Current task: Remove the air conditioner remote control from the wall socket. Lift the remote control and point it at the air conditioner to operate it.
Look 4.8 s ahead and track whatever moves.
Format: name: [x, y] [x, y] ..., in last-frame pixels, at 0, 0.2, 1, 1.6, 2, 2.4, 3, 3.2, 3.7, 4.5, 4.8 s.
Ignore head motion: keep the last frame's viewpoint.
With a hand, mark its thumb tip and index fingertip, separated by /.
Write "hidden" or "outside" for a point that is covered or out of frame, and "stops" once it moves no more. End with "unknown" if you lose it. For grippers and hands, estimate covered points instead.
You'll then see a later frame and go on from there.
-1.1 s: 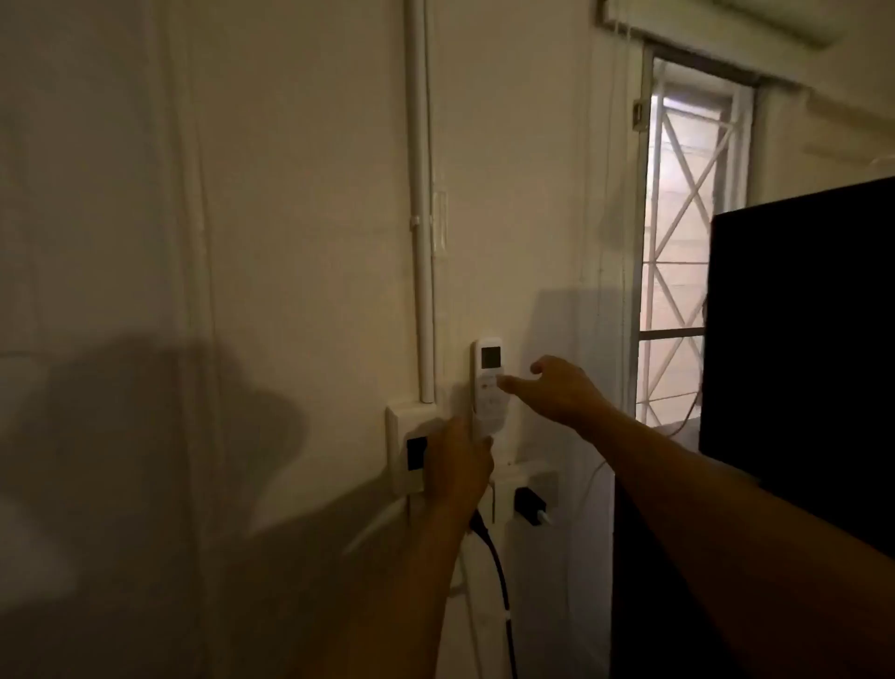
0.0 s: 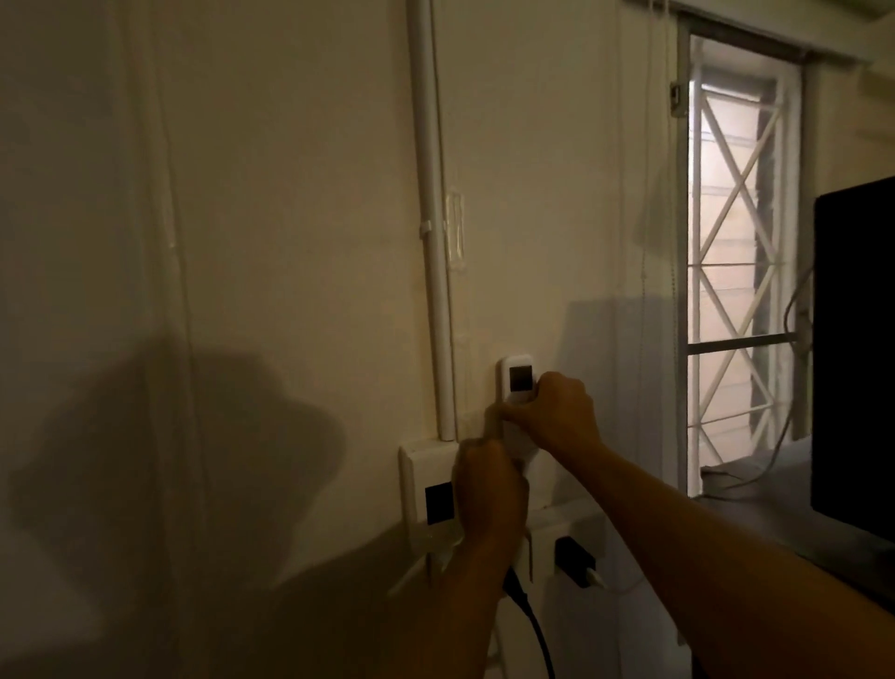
white air conditioner remote control: [520, 406] [535, 322] [553, 311] [582, 223] [714, 65] outside outside outside outside outside outside
left hand: [501, 461]/[505, 465] [511, 447]/[505, 450] [549, 328]/[542, 322] [581, 242]/[573, 238] [709, 95]/[693, 96] outside/[798, 11] [795, 7]/[778, 15] [794, 18]/[778, 21] [801, 22]/[779, 33] [798, 17]/[774, 28] [796, 23]/[768, 35]
right hand: [498, 405]/[523, 403] [513, 306]/[544, 299] [547, 283]/[566, 300] [601, 245]/[595, 236] [737, 100]/[730, 94] outside outside outside outside outside outside

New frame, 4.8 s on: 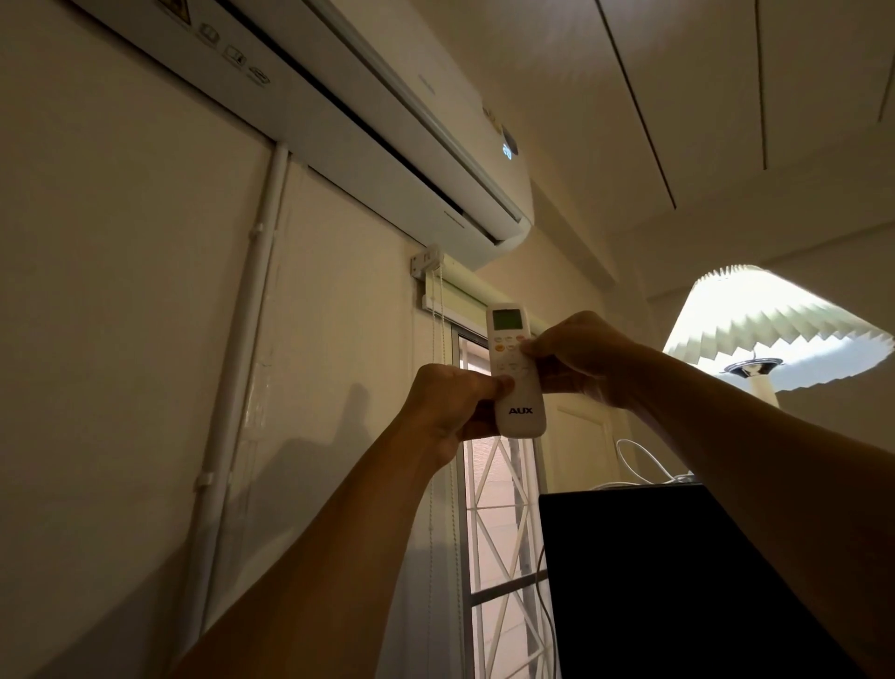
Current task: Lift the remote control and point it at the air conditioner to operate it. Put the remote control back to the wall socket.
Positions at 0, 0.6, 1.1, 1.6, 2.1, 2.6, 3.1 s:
white air conditioner remote control: [515, 370] [486, 385] [404, 445] [312, 587] [295, 671] outside outside
left hand: [511, 386]/[498, 381] [480, 403]/[471, 402] [397, 476]/[388, 463] [303, 643]/[297, 622] outside outside outside
right hand: [521, 349]/[522, 352] [462, 362]/[491, 369] [382, 424]/[415, 417] [289, 576]/[323, 564] [268, 672]/[305, 652] outside outside

